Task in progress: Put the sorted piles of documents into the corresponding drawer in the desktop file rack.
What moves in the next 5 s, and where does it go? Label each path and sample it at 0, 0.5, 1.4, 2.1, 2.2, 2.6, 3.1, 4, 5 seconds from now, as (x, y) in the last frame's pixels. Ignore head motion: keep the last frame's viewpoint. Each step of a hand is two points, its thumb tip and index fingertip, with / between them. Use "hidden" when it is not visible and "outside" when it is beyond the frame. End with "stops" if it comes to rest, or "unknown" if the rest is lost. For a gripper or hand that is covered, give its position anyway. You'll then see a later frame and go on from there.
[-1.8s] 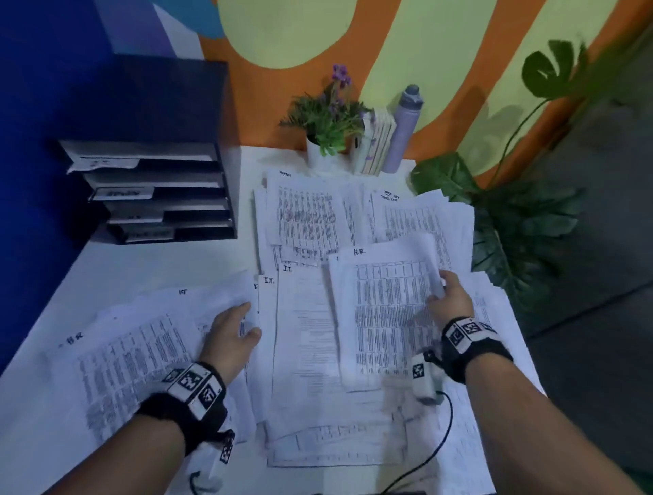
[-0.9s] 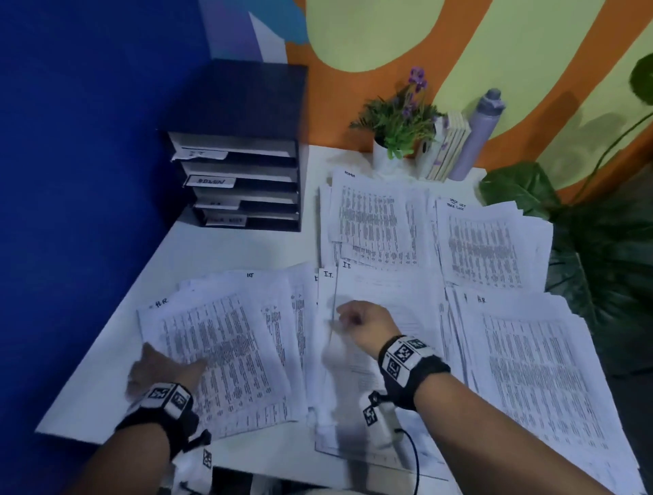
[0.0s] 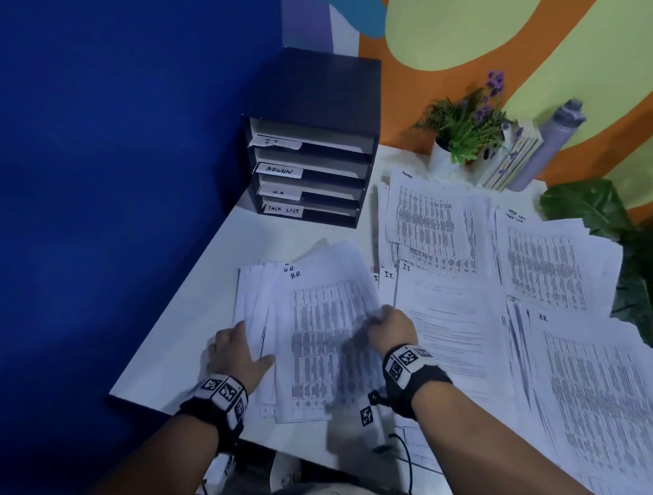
HR table sheets: (326, 342) (321, 349) (475, 278) outside outside outside outside outside hidden
Task List sheets: hidden (283, 268) (330, 267) (426, 299) (433, 304) (445, 313) (447, 323) (412, 281) (552, 248)
faintly printed IT sheet: hidden hidden hidden hidden hidden hidden (374, 248) (354, 244) (370, 271)
left hand: (273, 350)/(237, 320) (273, 335)/(261, 322) (306, 283)/(303, 279) (389, 303)/(385, 300) (399, 306)/(392, 299) (379, 300)/(378, 300) (361, 291)/(360, 297) (358, 288)/(356, 288) (324, 280)/(324, 271)
right hand: (376, 320)/(374, 321) (367, 335)/(379, 344) (472, 320)/(461, 288) (622, 386)/(624, 357) (564, 339)/(565, 325) (504, 324)/(515, 336) (502, 337)/(513, 346) (466, 288)/(475, 267) (537, 261)/(535, 238)

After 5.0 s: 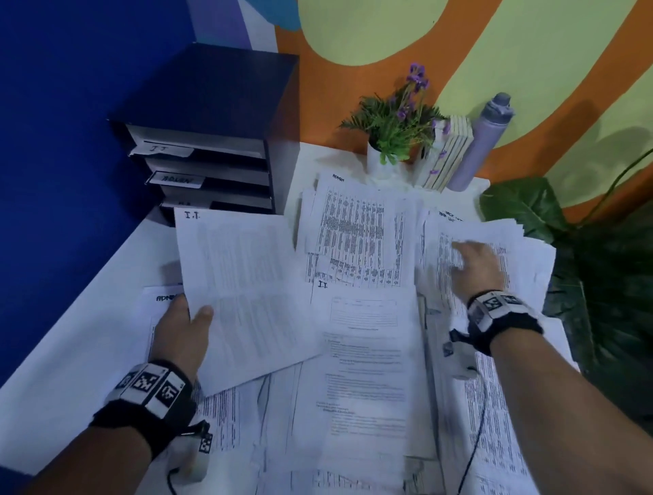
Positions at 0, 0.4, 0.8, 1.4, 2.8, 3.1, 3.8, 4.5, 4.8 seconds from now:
Task List sheets: (474, 255) (471, 276) stops
faintly printed IT sheet: (245, 296) (303, 348) (345, 362) stops
bunch of Admin sheets: (141, 369) (141, 369) (158, 387) (98, 410) (94, 369) (88, 375) (70, 402) (98, 409) (76, 413)
left hand: (205, 305)/(208, 295) (232, 337)/(233, 322) (171, 384)/(128, 353) (140, 378)/(126, 366) (123, 348)/(130, 348) (127, 355)/(140, 349) (66, 366)/(76, 348) (126, 379)/(107, 354) (111, 376)/(129, 371)
right hand: (453, 271)/(453, 245) (368, 328)/(354, 303) (309, 344)/(303, 326) (235, 366)/(246, 361) (265, 350)/(268, 344) (255, 340)/(258, 333) (254, 354)/(249, 346) (260, 361)/(251, 356) (246, 355)/(242, 344)

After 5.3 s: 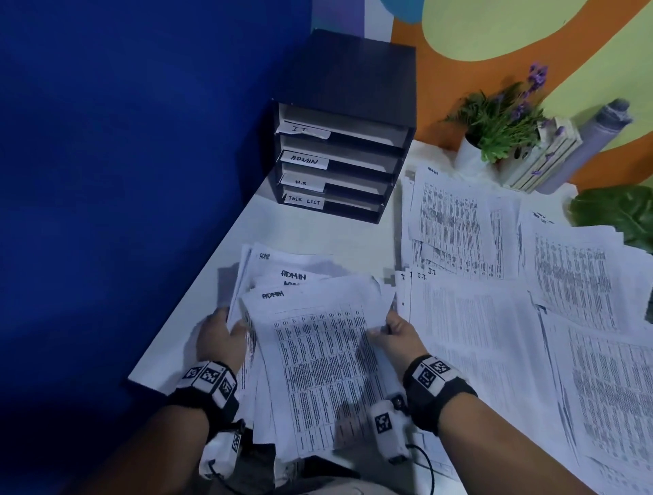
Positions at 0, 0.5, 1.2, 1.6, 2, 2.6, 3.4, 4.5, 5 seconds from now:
bunch of Admin sheets: (324, 365) (317, 352) (323, 355) (324, 361) (322, 361) (323, 358) (312, 318) (487, 217) (648, 216)
lined IT sheets: hidden (225, 265) (226, 270) (227, 271) (232, 260) (272, 247) hidden (302, 335) (338, 305)
left hand: (240, 323)/(231, 309) (256, 321)/(247, 309) (253, 315)/(243, 305) (253, 317)/(247, 300) (228, 313)/(225, 281) (238, 309)/(245, 309) (250, 303)/(255, 313) (251, 330)/(248, 330) (276, 297)/(270, 287)
right hand: (368, 337)/(362, 323) (369, 322)/(367, 315) (375, 327)/(366, 312) (374, 324)/(370, 309) (372, 319)/(367, 308) (376, 322)/(375, 297) (358, 313)/(363, 294) (518, 232)/(534, 203) (376, 289)/(378, 277)

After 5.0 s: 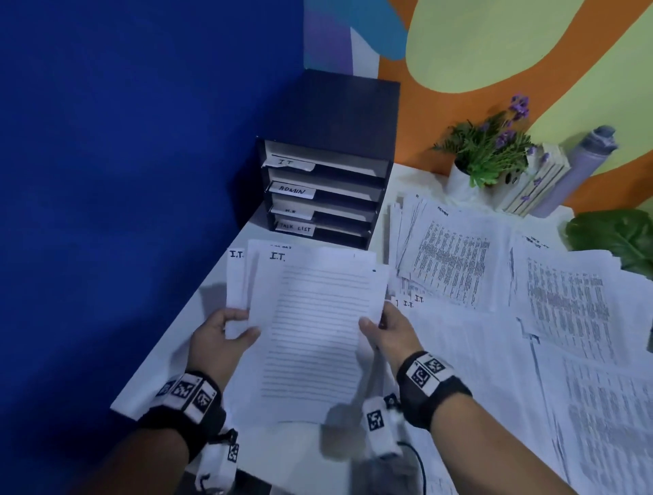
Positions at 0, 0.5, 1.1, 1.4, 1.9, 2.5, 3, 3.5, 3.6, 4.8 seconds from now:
lined IT sheets: (311, 337) (313, 368) (368, 366) (476, 373) (506, 392) (593, 456) (474, 400) (482, 427) (482, 427) hidden
single Admin sheet: hidden (300, 282) (370, 242) (480, 255) (493, 256) (439, 322) (344, 250) (408, 299) (439, 274) (457, 258)
stack of IT documents: (485, 383) (485, 383) (485, 383) (485, 383) (485, 383) (485, 383) (485, 383) (485, 383) (485, 383) (397, 373)
left hand: (255, 327)/(248, 317) (260, 336)/(257, 335) (317, 317)/(315, 304) (402, 293)/(403, 300) (432, 294)/(434, 293) (396, 289)/(413, 277) (304, 243)/(302, 241) (359, 316)/(362, 311) (370, 328)/(359, 316) (349, 357)/(355, 335)
right hand: (357, 318)/(359, 305) (380, 342)/(386, 342) (422, 330)/(421, 316) (496, 343)/(500, 353) (542, 335)/(521, 330) (521, 316)/(496, 323) (516, 354)/(525, 331) (484, 333)/(479, 316) (496, 317)/(484, 301) (433, 370)/(461, 345)

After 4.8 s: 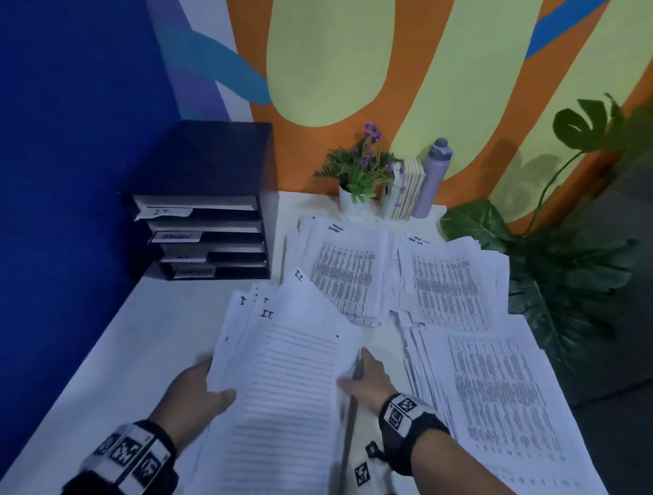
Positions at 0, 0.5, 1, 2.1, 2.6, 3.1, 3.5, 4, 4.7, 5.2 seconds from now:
stack of IT documents: (281, 393) (184, 285) (142, 351) (183, 337) (178, 329) (216, 334) (212, 320) (185, 322) (186, 331) (211, 323)
left hand: (234, 391)/(239, 368) (147, 332)/(140, 330) (151, 350)/(127, 310) (151, 325)/(137, 297) (120, 263)/(124, 268) (180, 338)/(164, 303) (170, 314)/(168, 295) (134, 306)/(134, 299) (107, 267)/(110, 259) (170, 322)/(163, 302)
right hand: (330, 380)/(360, 348) (271, 307)/(278, 281) (233, 300)/(238, 248) (251, 351)/(262, 311) (255, 363)/(255, 333) (261, 337)/(271, 311) (256, 322)/(269, 297) (236, 336)/(254, 299) (245, 327)/(246, 285) (244, 322)/(254, 297)

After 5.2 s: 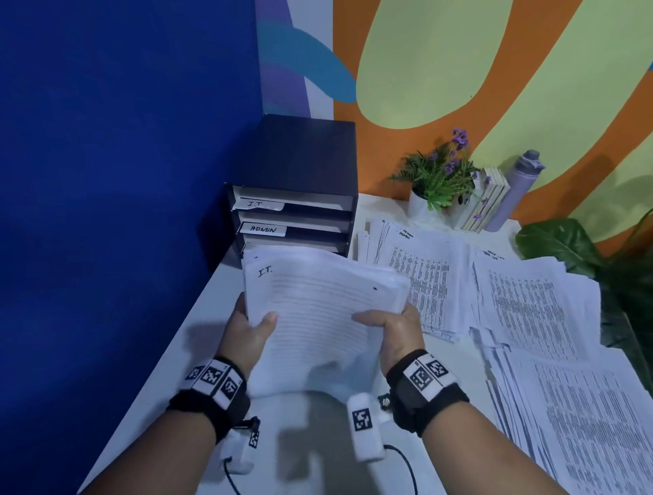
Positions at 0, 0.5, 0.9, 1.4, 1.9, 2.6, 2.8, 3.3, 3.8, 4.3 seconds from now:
stack of IT documents: (316, 322) (281, 304) (286, 265) (283, 237) (292, 224) (291, 202) stops
stack of HR documents: (582, 424) (582, 424) (582, 424) (582, 424) (582, 424) (582, 424) (582, 424) (608, 447) (613, 442) (559, 458)
left hand: (275, 316)/(270, 295) (237, 313)/(235, 297) (225, 291)/(228, 282) (223, 226)/(223, 221) (244, 218)/(245, 214) (264, 214)/(260, 207) (289, 247)/(283, 232) (428, 380)/(420, 369) (518, 408)/(508, 402) (476, 428)/(441, 384)
right hand: (354, 325)/(361, 300) (326, 249)/(337, 250) (331, 217)/(340, 219) (311, 247)/(319, 248) (328, 218)/(341, 205) (336, 239)/(334, 224) (378, 287)/(368, 278) (610, 415)/(614, 408) (622, 453)/(617, 437) (560, 463)/(574, 454)

